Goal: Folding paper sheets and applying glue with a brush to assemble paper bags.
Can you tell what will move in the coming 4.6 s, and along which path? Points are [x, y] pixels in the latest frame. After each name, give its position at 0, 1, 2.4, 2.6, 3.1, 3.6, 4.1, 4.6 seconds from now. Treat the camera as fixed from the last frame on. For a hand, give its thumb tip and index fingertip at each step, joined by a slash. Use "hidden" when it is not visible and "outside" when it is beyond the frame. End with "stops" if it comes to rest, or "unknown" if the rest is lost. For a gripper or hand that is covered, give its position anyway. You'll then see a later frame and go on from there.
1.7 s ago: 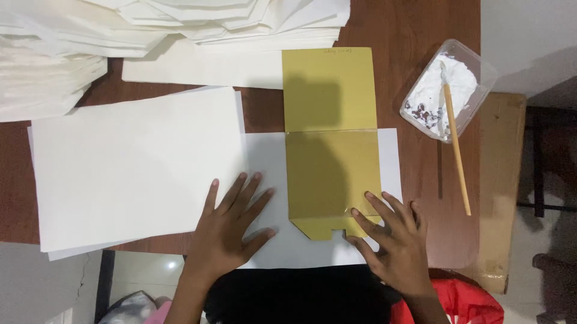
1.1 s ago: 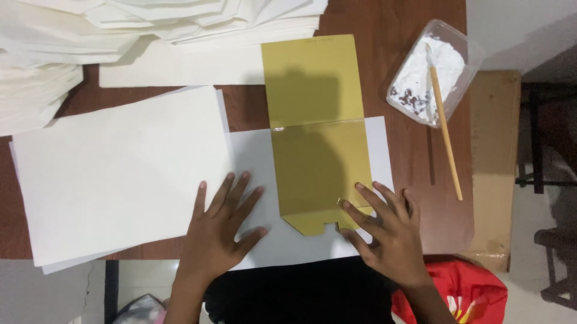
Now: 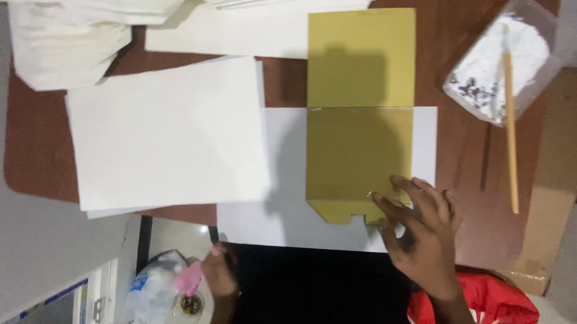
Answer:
white paper sheet: [298, 178] [354, 172] [358, 180] stops
left hand: [215, 251]/[231, 255] [378, 254]/[377, 251] [390, 260]/[389, 239] [391, 259]/[395, 242] [338, 150]/[358, 121] [332, 162]/[357, 131] [337, 163]/[359, 130] [338, 153]/[364, 128]
right hand: [382, 226]/[376, 199] [384, 231]/[387, 213] [400, 221]/[405, 188] [396, 216]/[405, 186] [400, 213]/[403, 185] [400, 210]/[412, 183] [402, 208]/[406, 179] [357, 221]/[346, 190]

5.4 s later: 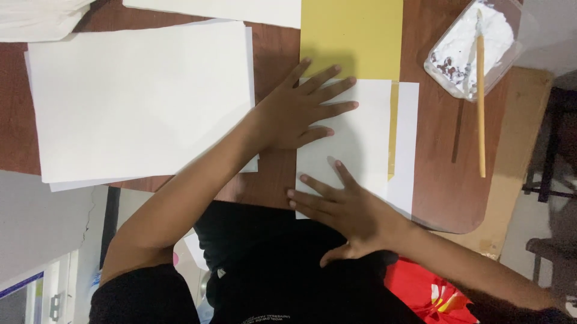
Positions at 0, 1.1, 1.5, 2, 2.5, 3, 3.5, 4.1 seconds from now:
white paper sheet: [350, 151] [352, 153] [352, 150] [348, 154] [348, 154] [343, 152] [346, 154] [334, 148]
left hand: [332, 132]/[353, 104] [337, 147]/[362, 101] [336, 149]/[365, 104] [349, 148]/[361, 105] [350, 153]/[363, 110] [354, 153]/[371, 102] stops
right hand: [319, 267]/[292, 202] [415, 215]/[419, 198] [397, 210]/[404, 193] [425, 168]/[421, 156] [401, 145]/[407, 150] [388, 154]/[396, 150] [378, 213]/[406, 189] [372, 211]/[378, 180]

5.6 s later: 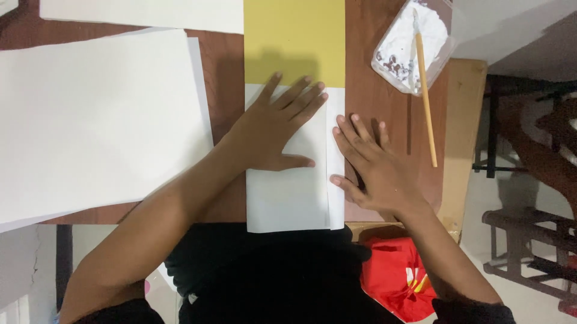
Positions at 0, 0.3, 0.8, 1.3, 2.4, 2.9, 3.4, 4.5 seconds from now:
left hand: [313, 167]/[323, 101] [311, 166]/[327, 103] [308, 165]/[332, 115] [313, 165]/[329, 115] [336, 164]/[329, 100] [336, 164]/[343, 120] [332, 186]/[341, 112] [330, 139]/[339, 104]
right hand: [333, 178]/[332, 130] [331, 169]/[330, 127] [326, 164]/[329, 125] [323, 232]/[330, 174] [334, 225]/[333, 206] [329, 224]/[329, 206] [328, 228]/[338, 192] [336, 246]/[331, 232]

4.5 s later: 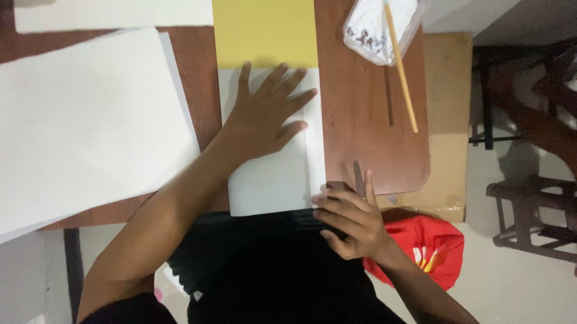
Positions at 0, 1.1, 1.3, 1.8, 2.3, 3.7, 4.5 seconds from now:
white paper sheet: [273, 140] [265, 160] stops
left hand: [304, 126]/[310, 92] [293, 109]/[304, 80] [295, 113]/[303, 77] [299, 112]/[298, 76] [301, 114]/[302, 77] [295, 132]/[306, 103] [306, 126]/[309, 98]
right hand: [322, 230]/[315, 216] [302, 208]/[306, 148] [298, 243]/[305, 182] [302, 257]/[304, 206] [301, 208]/[313, 162] [284, 247]/[267, 202] [284, 297]/[248, 249]

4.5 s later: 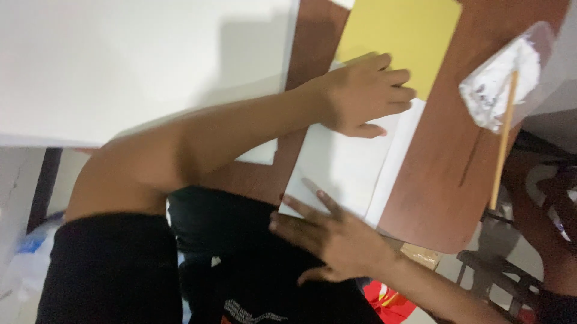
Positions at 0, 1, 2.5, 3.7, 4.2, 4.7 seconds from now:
white paper sheet: [355, 148] [355, 148] [363, 160] [345, 160] stops
wooden glue brush: [506, 129] [506, 129] [506, 129] outside outside outside
left hand: [386, 129]/[404, 101] [384, 138]/[408, 110] [393, 126]/[409, 105] [380, 116]/[399, 98] [371, 124]/[392, 99] [374, 122]/[395, 95]
right hand: [296, 287]/[275, 226] [330, 252]/[361, 211] [392, 231]/[401, 215] outside outside outside

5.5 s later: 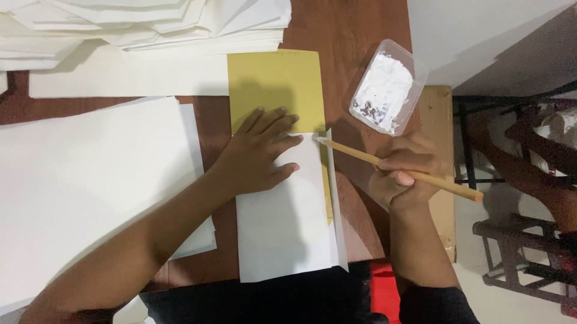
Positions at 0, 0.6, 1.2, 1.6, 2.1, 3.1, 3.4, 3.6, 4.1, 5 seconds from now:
wooden glue brush: [397, 167] [401, 165] [406, 157] [443, 134] [421, 138] [460, 153] [506, 110] [502, 98] [498, 96] [449, 116]
left hand: [295, 167]/[299, 141] [296, 166]/[299, 140] [296, 166]/[298, 137] [298, 167]/[300, 137] [302, 180]/[299, 140] stops
right hand: [398, 166]/[379, 164] [409, 160]/[385, 160] [414, 153]/[396, 150] [467, 130]/[441, 125] [442, 136]/[408, 132] [504, 161]/[481, 150] [538, 127]/[513, 105] [517, 104]/[493, 91] [515, 99]/[492, 89] [480, 107]/[448, 105]

